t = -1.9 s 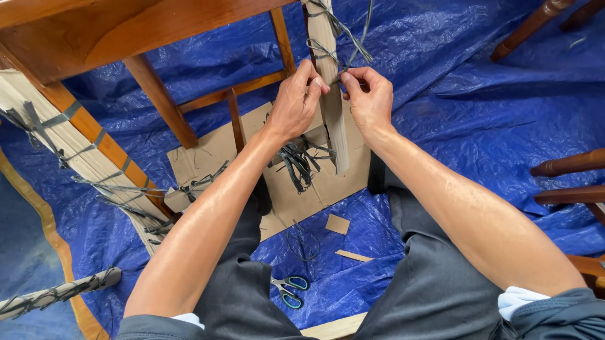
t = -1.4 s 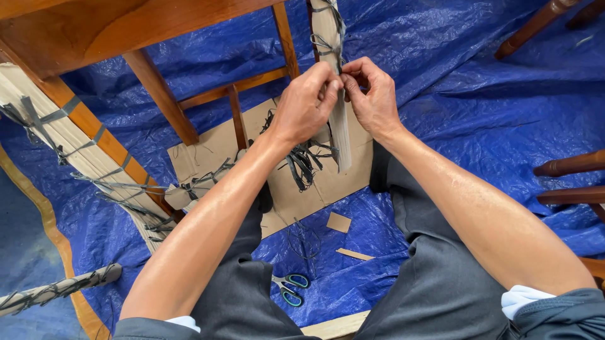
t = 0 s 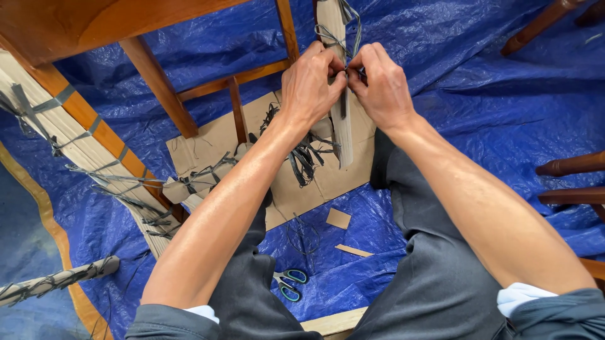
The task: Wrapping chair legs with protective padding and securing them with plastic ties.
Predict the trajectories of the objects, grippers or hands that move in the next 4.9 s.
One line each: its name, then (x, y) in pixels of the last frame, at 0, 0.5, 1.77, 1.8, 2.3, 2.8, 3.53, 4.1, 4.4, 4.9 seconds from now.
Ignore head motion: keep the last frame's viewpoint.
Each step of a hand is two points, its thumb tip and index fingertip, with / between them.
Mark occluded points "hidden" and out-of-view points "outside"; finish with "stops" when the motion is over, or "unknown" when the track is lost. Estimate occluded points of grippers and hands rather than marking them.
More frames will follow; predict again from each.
bundle of gray plastic ties: (302, 156) (302, 156) (302, 156) (302, 156) (282, 133) (280, 124) (276, 120) (281, 118) stops
left hand: (344, 73)/(337, 69) (341, 66)/(340, 61) (252, 110)/(258, 103) (251, 111)/(257, 104) (244, 118)/(249, 114) (236, 74)/(231, 84) (267, 97)/(246, 96) (279, 98)/(262, 105) (275, 98)/(253, 93) (271, 97)/(261, 104)
right hand: (350, 71)/(355, 64) (351, 66)/(357, 60) (304, 115)/(319, 117) (298, 117)/(314, 118) (280, 136)/(288, 128) (277, 126)/(290, 120) stops

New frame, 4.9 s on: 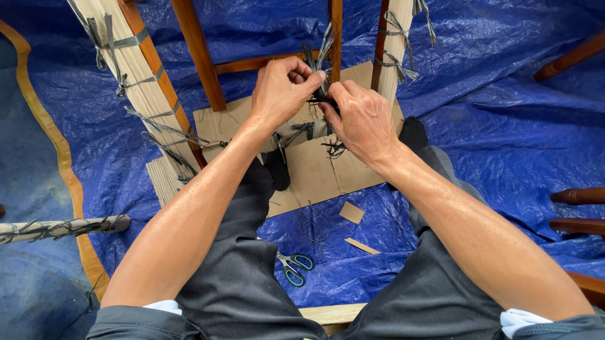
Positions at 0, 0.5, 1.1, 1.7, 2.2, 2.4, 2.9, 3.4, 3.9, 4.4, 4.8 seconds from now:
bundle of gray plastic ties: (324, 96) (327, 98) (334, 103) (338, 123) (339, 176) (339, 186) (350, 195) stops
gray plastic tie: hidden (307, 53) (304, 46) (292, 46) (283, 28) (299, 46) (343, 60) (448, 81) (402, 81) (379, 74) (394, 86)
left hand: (322, 75)/(309, 80) (309, 61)/(307, 61) (301, 40)/(301, 46) (271, 17)/(277, 22) (256, 3)/(262, 9) (266, 5)/(272, 9) (338, 50)/(340, 57) (352, 82)/(353, 79) (364, 88)/(376, 82) (361, 76)/(356, 81) (377, 95)/(372, 97)
right hand: (323, 105)/(336, 100) (323, 103)/(336, 99) (326, 101)/(338, 99) (332, 113)/(344, 116) (338, 176)/(349, 177) (340, 190)/(350, 186) (367, 96)/(366, 88) (453, 91)/(447, 93) (397, 90)/(390, 82) (425, 93)/(420, 101) (412, 91)/(413, 89)

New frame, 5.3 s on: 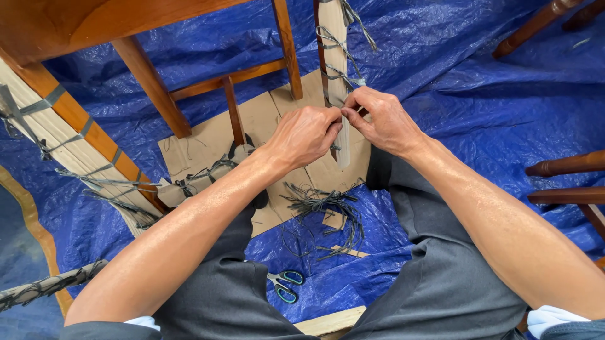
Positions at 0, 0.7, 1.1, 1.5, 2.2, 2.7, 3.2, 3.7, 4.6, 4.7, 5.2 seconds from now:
gray plastic tie: (340, 110) (339, 108) (348, 102) (346, 101) (345, 98) (343, 99) (346, 96) (356, 92) (361, 100) (361, 98) (349, 95)
left hand: (339, 123)/(334, 125) (334, 101)/(337, 99) (346, 92)/(341, 117) (334, 95)/(333, 103) (324, 89)/(324, 98) (324, 87)/(324, 96) (337, 96)/(334, 94) (353, 92)/(350, 89) (356, 107)/(351, 99) (357, 100)/(351, 94) (341, 84)/(337, 83)
right hand: (343, 111)/(348, 108) (347, 110)/(343, 104) (349, 108)/(354, 102) (371, 98)/(372, 101) (350, 108)/(358, 91) (359, 106)/(359, 103) (360, 90)/(364, 90) (356, 92)/(356, 88) (348, 99)/(348, 93) (345, 96)/(347, 93) (345, 97)/(347, 101)

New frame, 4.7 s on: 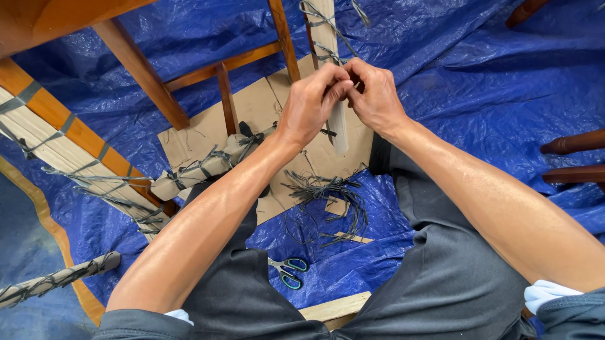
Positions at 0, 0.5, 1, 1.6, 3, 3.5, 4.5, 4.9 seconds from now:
bundle of gray plastic ties: (330, 190) (330, 190) (330, 190) (330, 190) (330, 190) (317, 194) (364, 236) (356, 174)
gray plastic tie: (353, 83) (340, 80) (341, 86) stops
left hand: (351, 85)/(344, 79) (334, 68)/(330, 67) (335, 89)/(334, 81) (335, 78)/(343, 67) (297, 71)/(293, 64) (257, 70)/(250, 63) (284, 284)/(282, 277) (287, 131)/(284, 129)
right hand: (340, 81)/(342, 77) (340, 82)/(343, 86) (346, 87)/(345, 81) (350, 79)/(350, 77) (339, 190)/(336, 180) (322, 197)/(324, 193) (359, 207)/(359, 205) (357, 163)/(371, 159)

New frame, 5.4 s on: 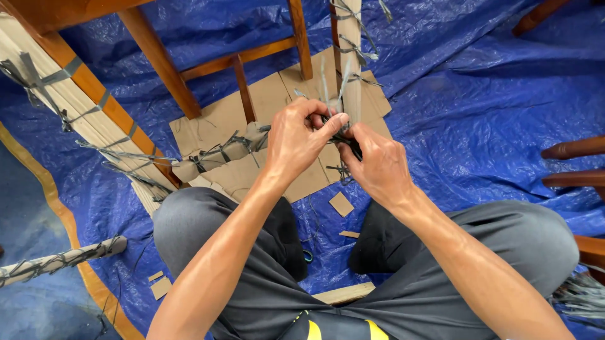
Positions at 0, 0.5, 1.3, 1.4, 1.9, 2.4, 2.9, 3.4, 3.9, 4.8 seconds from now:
bundle of gray plastic ties: (343, 138) (341, 141) (348, 167) (343, 174) (351, 212) stops
gray plastic tie: hidden (327, 87) (302, 103) (300, 104) (302, 98) (440, 91) (357, 110) (352, 113) (358, 123) (360, 120)
left hand: (344, 119)/(331, 116) (318, 108)/(317, 111) (291, 83)/(292, 88) (285, 81)/(288, 85) (287, 84)/(291, 88) (333, 119)/(333, 113) (326, 134)/(311, 115) (323, 129)/(323, 127) (347, 140)/(345, 145) (359, 108)/(358, 106)
right hand: (341, 145)/(348, 135) (343, 149)/(350, 141) (348, 171)/(355, 167) (345, 179)/(351, 176) (328, 161)/(337, 131) (445, 105)/(430, 112) (362, 110)/(357, 107) (361, 109)/(364, 110) (369, 132)/(373, 127) (362, 119)/(360, 126)

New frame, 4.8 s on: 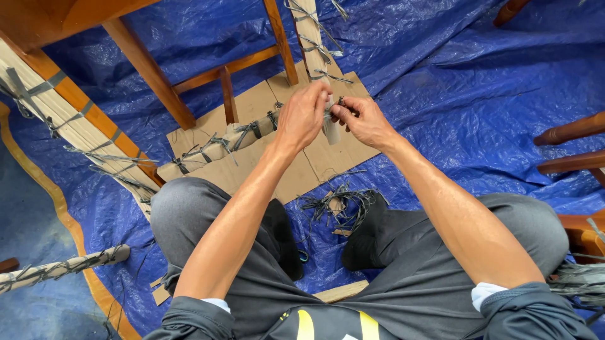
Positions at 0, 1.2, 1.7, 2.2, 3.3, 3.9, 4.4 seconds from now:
gray plastic tie: (331, 110) (336, 104) (337, 103) (331, 108) (346, 109) (345, 106) (340, 103)
left hand: (327, 97)/(326, 96) (318, 123)/(316, 118) (315, 129)/(312, 125) (324, 128)/(323, 127) (325, 116)/(328, 108) (327, 111)/(329, 105) (325, 108)/(328, 104)
right hand: (333, 108)/(334, 116) (352, 94)/(354, 98) (351, 92)/(359, 91) (327, 118)/(327, 109) (334, 116)/(339, 112) (340, 106)/(342, 110) (337, 103)/(340, 108)

